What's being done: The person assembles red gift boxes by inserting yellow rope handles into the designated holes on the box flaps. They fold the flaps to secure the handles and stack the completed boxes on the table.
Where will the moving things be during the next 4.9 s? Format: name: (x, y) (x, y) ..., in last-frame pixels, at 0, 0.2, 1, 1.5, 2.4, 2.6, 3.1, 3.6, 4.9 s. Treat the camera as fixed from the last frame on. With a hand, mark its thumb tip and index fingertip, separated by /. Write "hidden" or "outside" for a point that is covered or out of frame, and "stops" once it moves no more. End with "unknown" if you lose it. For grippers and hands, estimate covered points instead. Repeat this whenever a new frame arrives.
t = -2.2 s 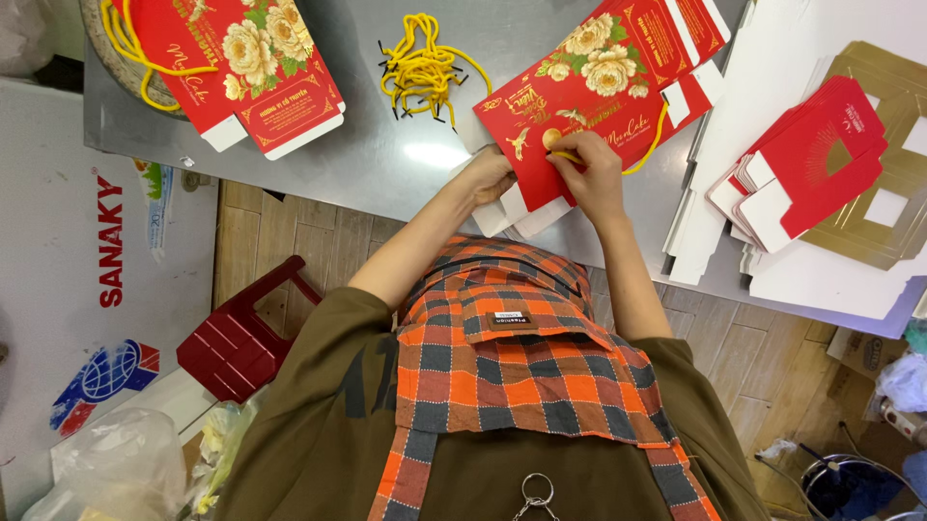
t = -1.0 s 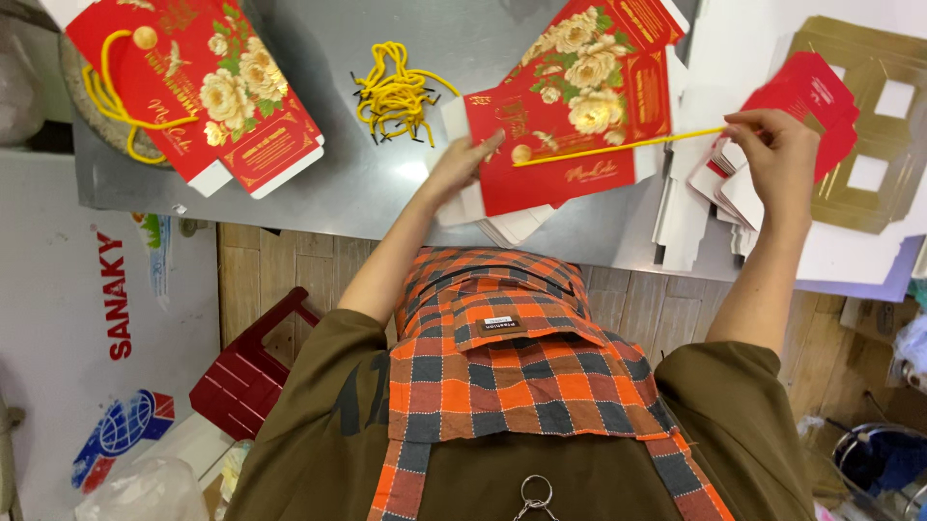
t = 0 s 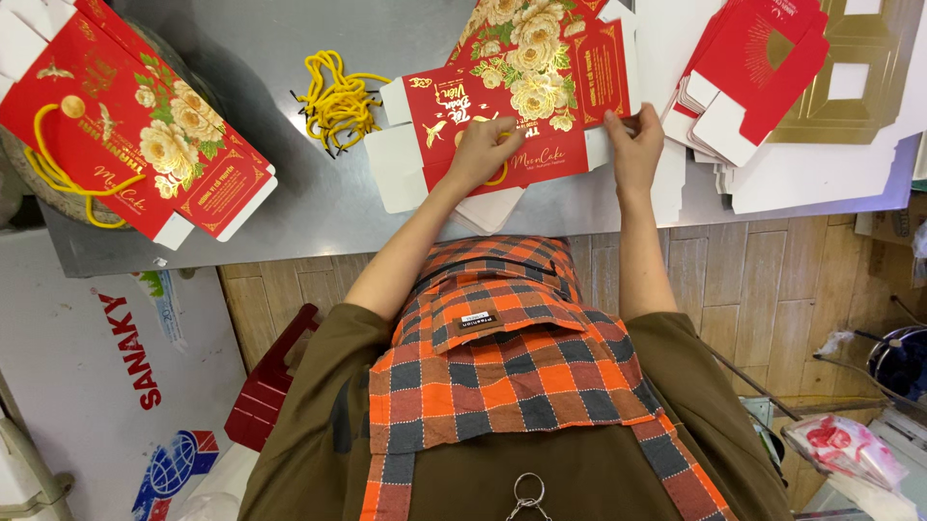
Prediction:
red floral gift box: (510, 116) (510, 116) (508, 129) (502, 132) (476, 206) (481, 213) (451, 218) (445, 219) (461, 218)
yellow rope handle: (495, 179) (495, 176) (455, 144) (449, 147) (443, 214) (439, 228) (424, 240) (417, 243) (431, 190)
left hand: (523, 133)/(506, 150) (520, 125)/(505, 141) (522, 151)/(522, 146) (526, 155)/(522, 152) (498, 227)/(524, 123) (494, 244)/(524, 140) (472, 254)/(487, 148) (471, 254)/(481, 153) (439, 134)/(443, 157)
right hand: (606, 115)/(617, 115) (608, 114)/(607, 102) (575, 153)/(564, 136) (570, 163)/(556, 139) (583, 248)/(552, 208) (563, 266)/(549, 226) (512, 239)/(508, 215) (515, 236)/(510, 214) (529, 254)/(516, 219)

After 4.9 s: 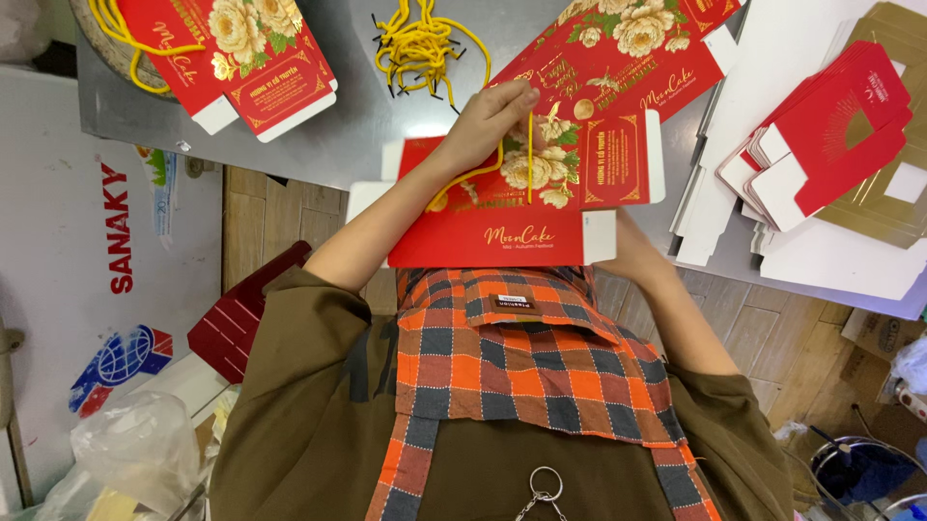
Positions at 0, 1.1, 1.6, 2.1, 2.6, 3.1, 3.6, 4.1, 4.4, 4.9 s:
red floral gift box: (514, 191) (570, 56) (592, 112) (638, 119) (573, 97) (576, 84) (583, 65) (604, 67) (625, 49) (608, 59)
yellow rope handle: (504, 152) hidden hidden hidden hidden hidden hidden hidden hidden outside
yellow rope handle: hidden hidden hidden hidden hidden outside (649, 10) (665, 132) (657, 117) (678, 141)
left hand: (535, 96)/(525, 123) (466, 22)/outside (457, 69)/(457, 77) (503, 189)/(517, 192) (472, 135)/(508, 129) (437, 115)/(504, 125) (436, 102)/(505, 108) (487, 106)/(527, 99) (482, 117)/(540, 91) (492, 160)/(526, 137)
right hand: (569, 247)/(567, 209) (681, 120)/(693, 105) (702, 124)/(728, 115) (769, 41)/(777, 51) outside (413, 49)/(423, 20) outside/(599, 52) (729, 85)/(636, 105) (605, 108)/(651, 102) (615, 75)/(635, 62)

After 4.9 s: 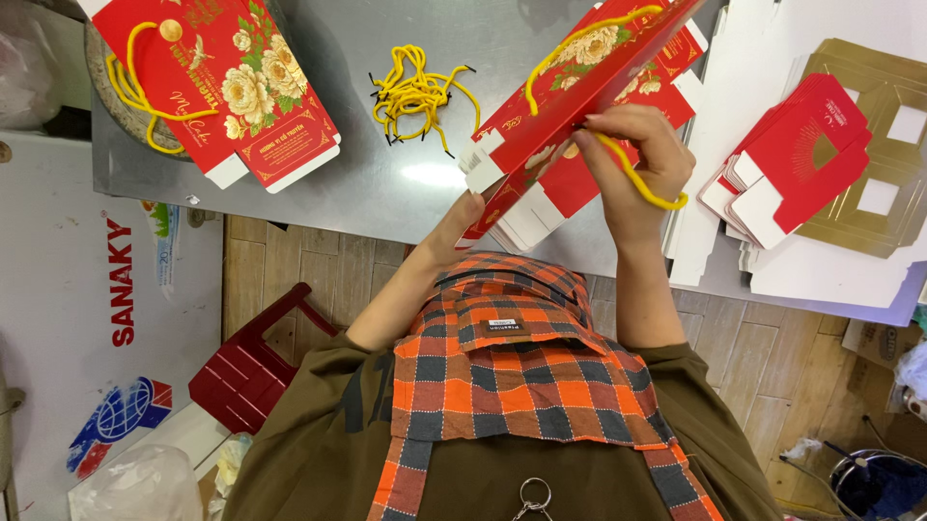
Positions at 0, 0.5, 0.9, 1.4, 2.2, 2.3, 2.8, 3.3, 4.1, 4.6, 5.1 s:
red floral gift box: (579, 116) (562, 105) (558, 158) (567, 156) (551, 154) (554, 153) (548, 146) (543, 126) (527, 183) (511, 183) (495, 193)
yellow rope handle: (579, 38) (506, 42) (550, 122) (550, 110) (518, 104) (520, 104) (523, 111) hidden hidden hidden hidden
yellow rope handle: (645, 188) (639, 239) (657, 228) (651, 238) (644, 214) (644, 210) (653, 193) (726, 105) (536, 133) (546, 129) (528, 184)
left hand: (481, 208)/(512, 185) (518, 234)/(521, 190) (514, 207)/(526, 176) (534, 222)/(529, 205) (556, 192)/(550, 182) (556, 194)/(550, 180) (554, 219)/(563, 204) (481, 148)/(479, 101) (484, 144)/(490, 102) (542, 156)/(546, 146) (558, 159)/(568, 141)
right hand: (584, 134)/(599, 123) (580, 153)/(604, 149) (572, 161)/(618, 166) (577, 204)/(600, 179) (578, 176)/(602, 162) (585, 166)/(607, 157) (624, 152)/(642, 144) (763, 106)/(733, 99) (636, 163)/(635, 169) (598, 191)/(613, 199) (562, 181)/(587, 177)

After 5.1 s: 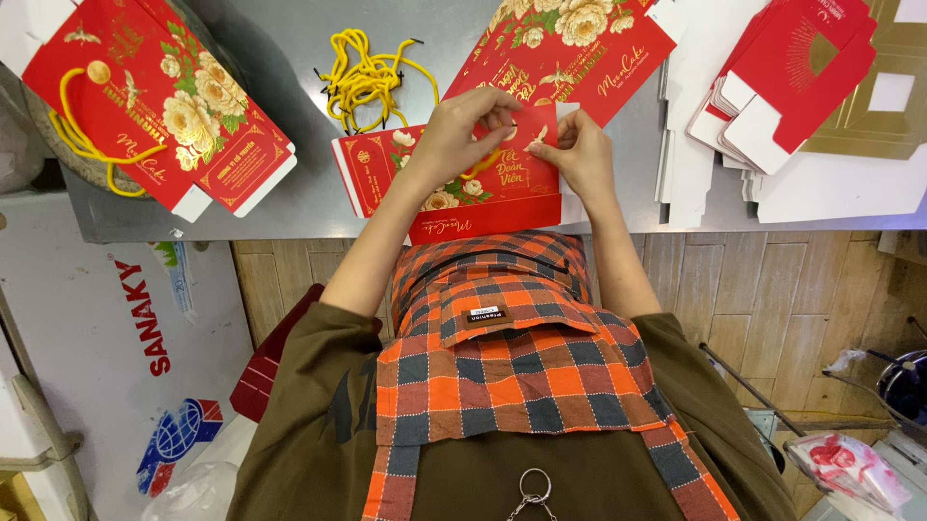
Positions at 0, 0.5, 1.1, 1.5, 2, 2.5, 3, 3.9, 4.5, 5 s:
red floral gift box: (463, 174) (463, 178) (459, 179) (455, 182) (461, 177) (454, 181) (453, 184) (460, 181) (434, 185) (486, 224)
yellow rope handle: (485, 162) (480, 169) (467, 168) (459, 174) (488, 151) (494, 157) (492, 157) (491, 153) (431, 166) (417, 261)
left hand: (512, 129)/(518, 107) (502, 127)/(501, 119) (509, 129)/(505, 109) (507, 140)/(503, 127) (504, 145)/(497, 128) (512, 132)/(497, 117) (505, 140)/(492, 135) (501, 133)/(492, 127) (495, 109)/(483, 98) (476, 226)/(501, 206)
right hand: (531, 147)/(556, 138) (529, 157)/(523, 136) (549, 146)/(524, 140) (519, 156)/(512, 151) (522, 153)/(516, 151) (519, 157)/(510, 147) (518, 148)/(513, 142) (539, 146)/(514, 145) (525, 160)/(539, 137) (541, 229)/(541, 227)

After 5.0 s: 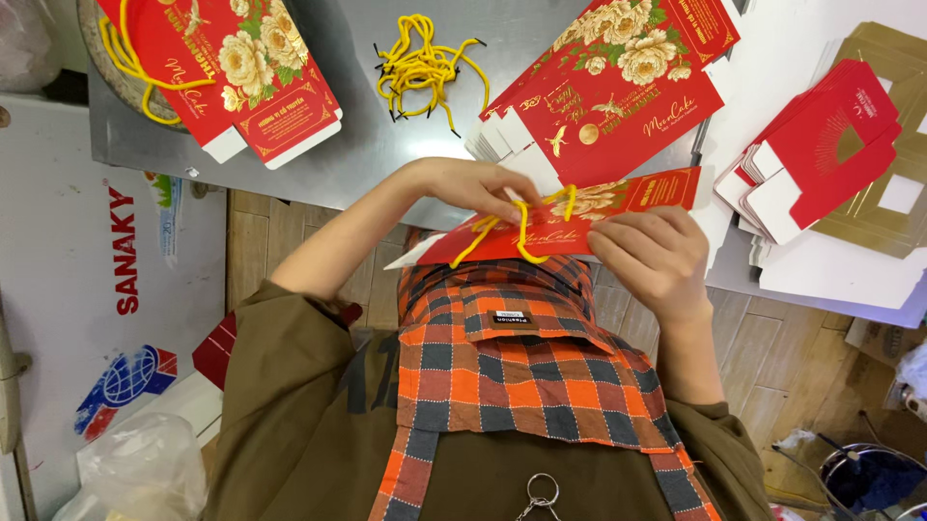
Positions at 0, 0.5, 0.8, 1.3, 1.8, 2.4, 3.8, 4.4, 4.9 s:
red floral gift box: (558, 220) (514, 166) (340, 52) (248, 38) (299, 61) (328, 86) (227, 51) stops
yellow rope handle: (524, 239) (508, 160) (312, 73) (218, 68) (256, 51) (256, 88) (131, 39) stops
yellow rope handle: (472, 243) (390, 189) (319, 142) (239, 123) (196, 67) (240, 80) (109, 32) stops
red floral gift box: (611, 94) (611, 94) (611, 94) (611, 94) (611, 94) (611, 94) (611, 94) (634, 93) (630, 90)
yellow rope handle: hidden hidden hidden hidden hidden hidden (649, 114) (654, 155) (614, 158)
stack of red gift boxes with handles: (232, 65) (232, 65) (232, 65) (274, 70) (310, 74) (335, 100) (232, 63) stops
left hand: (518, 224)/(542, 210) (402, 68)/(413, 17) (228, 25)/outside (184, 42)/(194, 28) (264, 52)/(225, 25) (241, 82)/(193, 25) (552, 123)/(543, 123) (517, 186)/(530, 166) (559, 127)/(556, 132)
right hand: (596, 238)/(598, 236) (587, 197)/(573, 198) (458, 142)/(435, 133) (307, 174)/(272, 139) (346, 103)/(379, 58) (368, 105)/(396, 66) (769, 66)/(769, 44) (651, 149)/(652, 142) (604, 133)/(608, 126)

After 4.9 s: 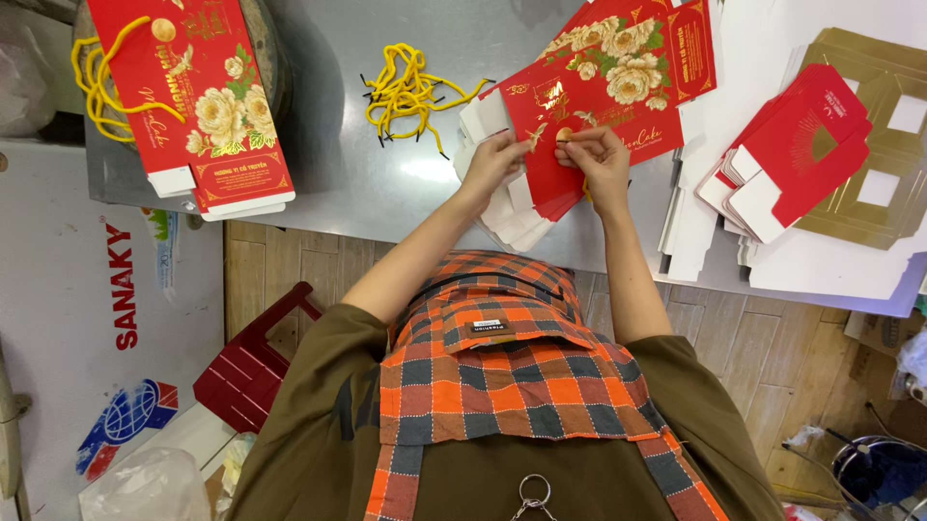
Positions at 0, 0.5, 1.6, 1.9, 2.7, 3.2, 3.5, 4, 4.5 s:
red floral gift box: (594, 104) (597, 110) (614, 125) (599, 133) (580, 127) (580, 127) (582, 128) (589, 132) (574, 146)
yellow rope handle: (582, 171) (587, 178) (602, 179) (618, 176) (590, 179) (577, 154) (535, 192) (535, 190) (543, 189)
left hand: (528, 144)/(527, 148) (538, 145)/(545, 145) (556, 176)/(563, 171) (542, 153)/(562, 149) (565, 181)/(556, 107) (578, 159)/(576, 155) (568, 167)/(563, 167) (568, 158)/(578, 149) (573, 148)/(579, 136)
right hand: (570, 147)/(574, 140) (570, 153)/(578, 148) (606, 182)/(612, 172) (630, 161)/(633, 173) (638, 183)/(649, 146) (678, 146)/(709, 143) (678, 135)/(692, 135) (667, 157)/(651, 151) (622, 178)/(620, 160)

